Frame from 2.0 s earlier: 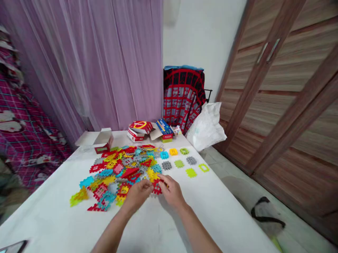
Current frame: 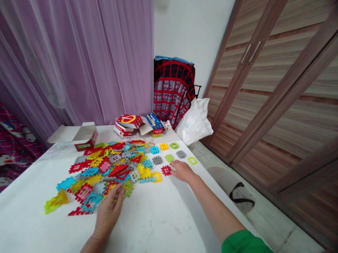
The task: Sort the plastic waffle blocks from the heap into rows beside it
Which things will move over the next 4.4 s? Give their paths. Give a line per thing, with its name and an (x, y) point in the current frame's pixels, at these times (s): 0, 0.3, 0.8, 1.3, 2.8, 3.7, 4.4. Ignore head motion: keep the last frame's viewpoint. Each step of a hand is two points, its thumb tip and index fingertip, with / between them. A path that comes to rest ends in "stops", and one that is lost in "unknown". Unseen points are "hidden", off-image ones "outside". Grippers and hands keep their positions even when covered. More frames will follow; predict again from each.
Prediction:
yellow solid square waffle block: (146, 173) (146, 173) (146, 173) (146, 173) (154, 168) (194, 174) (200, 170)
left hand: (124, 191)/(123, 185) (123, 190)/(122, 185) (122, 190)/(122, 184) (110, 188)/(111, 184) stops
right hand: (171, 171)/(169, 166) (165, 174)/(169, 170) (166, 174)/(168, 171) (165, 173)/(162, 172) (159, 165)/(157, 162) (196, 179)/(197, 173) (201, 172)/(203, 167)

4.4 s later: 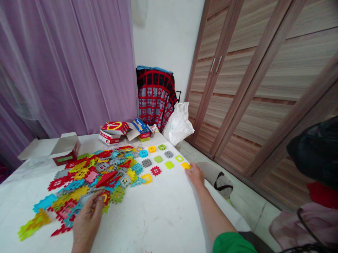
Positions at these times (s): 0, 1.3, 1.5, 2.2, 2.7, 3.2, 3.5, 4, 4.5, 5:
grey square window waffle block: (125, 181) (125, 181) (125, 181) (125, 181) (112, 195) (111, 193) (113, 196) (116, 194) (116, 195) (153, 171)
left hand: (102, 198)/(101, 192) (103, 198)/(104, 194) (103, 198)/(104, 194) (104, 198)/(105, 194) (107, 194)/(108, 194) (105, 194)/(104, 195) (106, 194)/(106, 196) (110, 194)/(110, 195) stops
right hand: (187, 169)/(189, 164) (141, 179)/(139, 175) (131, 183)/(132, 173) (132, 181)/(132, 172) (121, 194)/(115, 192) (120, 197)/(120, 187) (118, 203)/(118, 186) (119, 200)/(120, 187) (117, 201)/(121, 189) (148, 171)/(151, 166)

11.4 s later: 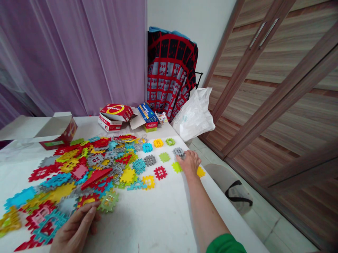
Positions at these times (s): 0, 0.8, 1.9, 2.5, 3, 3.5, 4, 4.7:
grey square window waffle block: (178, 152) (179, 153) (178, 153) (177, 151) (177, 150) (197, 147) (186, 154) (180, 152)
right hand: (179, 155)/(184, 153) (179, 155)/(184, 153) (178, 156)/(183, 153) (173, 152)/(180, 144) (174, 153)/(180, 145) (195, 145)/(192, 143) (184, 155)/(182, 151) (180, 155)/(184, 150)

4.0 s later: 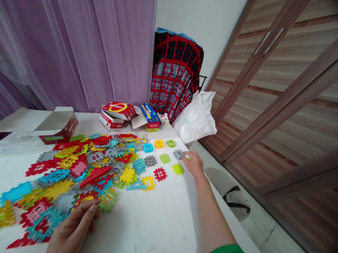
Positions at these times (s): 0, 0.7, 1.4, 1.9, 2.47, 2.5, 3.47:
grey square window waffle block: (186, 156) (181, 154) (179, 155) (179, 154) (179, 154) (179, 154) (181, 151)
right hand: (185, 158)/(182, 153) (181, 157)/(185, 152) (178, 159)/(186, 152) (178, 159)/(185, 152) (179, 159)/(184, 154) (179, 159)/(184, 154) (180, 154)/(184, 149)

